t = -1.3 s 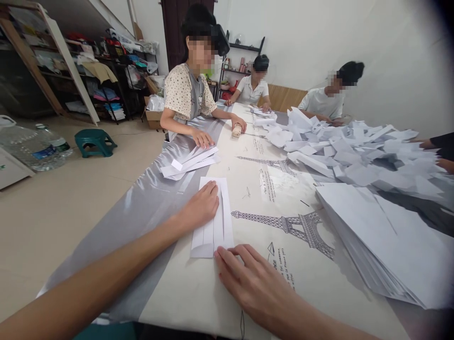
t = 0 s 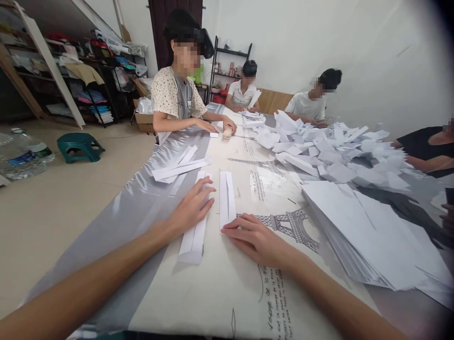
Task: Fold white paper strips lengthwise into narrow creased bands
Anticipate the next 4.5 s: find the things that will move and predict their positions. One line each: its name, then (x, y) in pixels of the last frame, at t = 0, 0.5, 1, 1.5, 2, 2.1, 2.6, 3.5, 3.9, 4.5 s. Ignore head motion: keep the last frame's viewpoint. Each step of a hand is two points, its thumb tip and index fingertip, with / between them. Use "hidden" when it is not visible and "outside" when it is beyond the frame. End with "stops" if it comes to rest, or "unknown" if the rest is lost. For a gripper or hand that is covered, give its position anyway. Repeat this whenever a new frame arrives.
small stack of white paper strips: (196, 220) (203, 230) stops
left hand: (211, 198)/(218, 195) (229, 232)/(235, 212) (229, 229)/(237, 213) (229, 230)/(237, 217) (230, 230)/(237, 214) (230, 230)/(236, 214) (225, 231)/(237, 214) stops
right hand: (235, 239)/(221, 235) (236, 229)/(228, 228) (232, 229)/(229, 229) (235, 231)/(229, 228) (239, 230)/(228, 230) (239, 231)/(228, 230) (242, 232)/(228, 227) (240, 234)/(231, 235) stops

